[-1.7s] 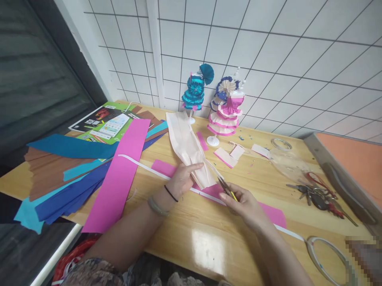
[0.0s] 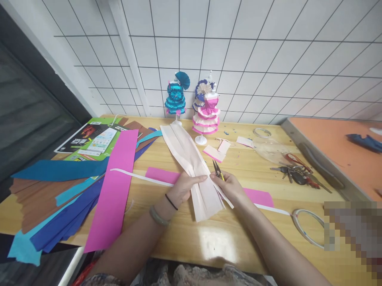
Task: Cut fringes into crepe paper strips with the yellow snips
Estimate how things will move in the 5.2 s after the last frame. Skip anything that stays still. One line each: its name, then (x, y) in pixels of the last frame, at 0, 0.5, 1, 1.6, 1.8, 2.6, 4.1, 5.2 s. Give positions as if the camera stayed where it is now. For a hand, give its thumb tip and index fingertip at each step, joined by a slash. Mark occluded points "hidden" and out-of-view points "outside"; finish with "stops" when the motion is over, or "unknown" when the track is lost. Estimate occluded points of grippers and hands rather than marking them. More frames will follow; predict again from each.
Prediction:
pale pink crepe paper strip: (192, 166) (190, 164) (184, 162) (182, 161) (181, 161) (184, 162) stops
yellow snips: (218, 172) (217, 173) (216, 175) (210, 181) stops
left hand: (209, 177)/(207, 169) (207, 177)/(204, 170) (197, 168)/(192, 162) (195, 166)/(190, 161) (195, 165)/(190, 161) (199, 169)/(197, 166) stops
right hand: (210, 175)/(212, 179) (210, 177)/(207, 180) (206, 182)/(206, 177) (212, 179)/(205, 181) (210, 181)/(205, 187) (208, 179)/(209, 192) (207, 179)/(209, 188) (209, 179)/(211, 189)

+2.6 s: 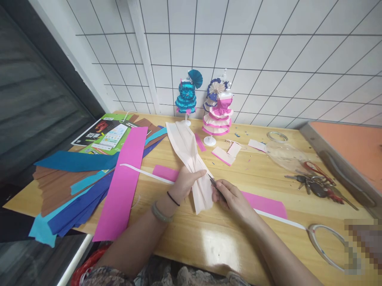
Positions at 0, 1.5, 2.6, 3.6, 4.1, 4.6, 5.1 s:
left hand: (207, 171)/(205, 167) (208, 171)/(205, 165) (209, 173)/(206, 166) (206, 169)/(203, 163) (210, 173)/(207, 168) (214, 177)/(211, 171) (214, 177)/(212, 169)

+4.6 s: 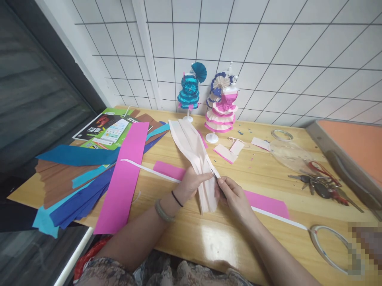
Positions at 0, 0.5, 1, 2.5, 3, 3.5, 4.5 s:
yellow snips: (217, 180) (217, 179) (217, 179) (220, 183) (216, 182) (215, 184) (229, 180)
left hand: (215, 174)/(212, 168) (215, 175)/(213, 167) (216, 175)/(213, 166) (209, 166)/(212, 166) (213, 172)/(212, 168) (196, 157)/(195, 156) (213, 173)/(213, 167)
right hand: (220, 179)/(218, 191) (219, 179)/(220, 190) (220, 179)/(217, 186) (220, 179)/(220, 190) (214, 185)/(211, 182) (211, 187)/(213, 177) (217, 184)/(223, 179)

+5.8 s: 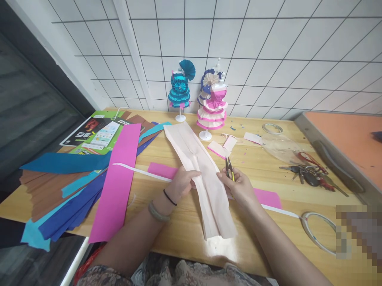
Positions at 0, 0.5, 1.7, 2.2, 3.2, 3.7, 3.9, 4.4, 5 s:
pale pink crepe paper strip: (202, 173) (203, 176) (196, 169) (190, 163) (191, 163) stops
yellow snips: (230, 169) (227, 170) (226, 172) (217, 174) (216, 188) (216, 187) stops
left hand: (204, 174)/(206, 163) (211, 174)/(215, 172) (206, 172)/(202, 160) (200, 164)/(194, 152) (201, 165)/(196, 153) (203, 167)/(200, 158) (202, 165)/(198, 156) (201, 166)/(198, 155) (207, 170)/(204, 159)
right hand: (218, 173)/(224, 174) (215, 175)/(222, 175) (219, 174)/(219, 175) (218, 175)/(214, 176) (215, 178)/(217, 185) stops

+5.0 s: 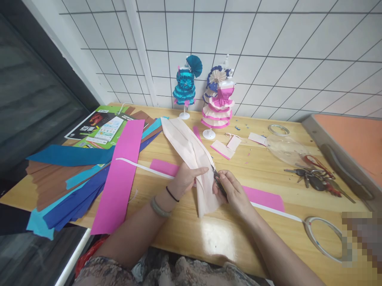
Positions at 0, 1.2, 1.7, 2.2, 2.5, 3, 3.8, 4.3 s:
pale pink crepe paper strip: (196, 161) (198, 162) (198, 162) (198, 162) (198, 161) (199, 163) (204, 165) (204, 165)
yellow snips: (219, 184) (219, 179) (219, 179) (219, 179) (218, 179) (220, 181) (222, 176) (222, 176)
left hand: (210, 169)/(207, 158) (212, 171)/(207, 158) (212, 171)/(207, 159) (212, 172)/(207, 159) (213, 171)/(208, 158) (214, 173)/(210, 160) (219, 177)/(215, 163) (219, 177)/(214, 164)

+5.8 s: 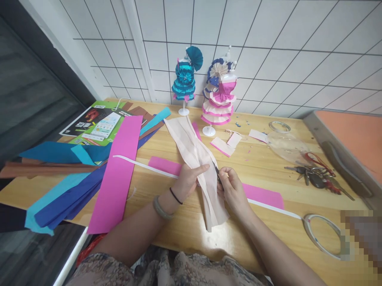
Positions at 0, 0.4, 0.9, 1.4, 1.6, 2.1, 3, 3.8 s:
pale pink crepe paper strip: (201, 164) (200, 164) (194, 160) (204, 167) (201, 170) (198, 174) (203, 182) (199, 176)
yellow snips: (219, 177) (218, 178) (223, 179) (230, 169) (226, 170) (224, 172) stops
left hand: (210, 166)/(206, 155) (207, 163)/(204, 154) (200, 157)/(198, 147) (207, 162)/(212, 158) (195, 152)/(207, 153) (190, 154)/(191, 147) (206, 169)/(209, 162) (198, 156)/(198, 149)
right hand: (221, 170)/(221, 177) (221, 172)/(220, 177) (214, 183)/(219, 177) (218, 173)/(225, 164) (214, 176)/(220, 165) (212, 179)/(217, 165) stops

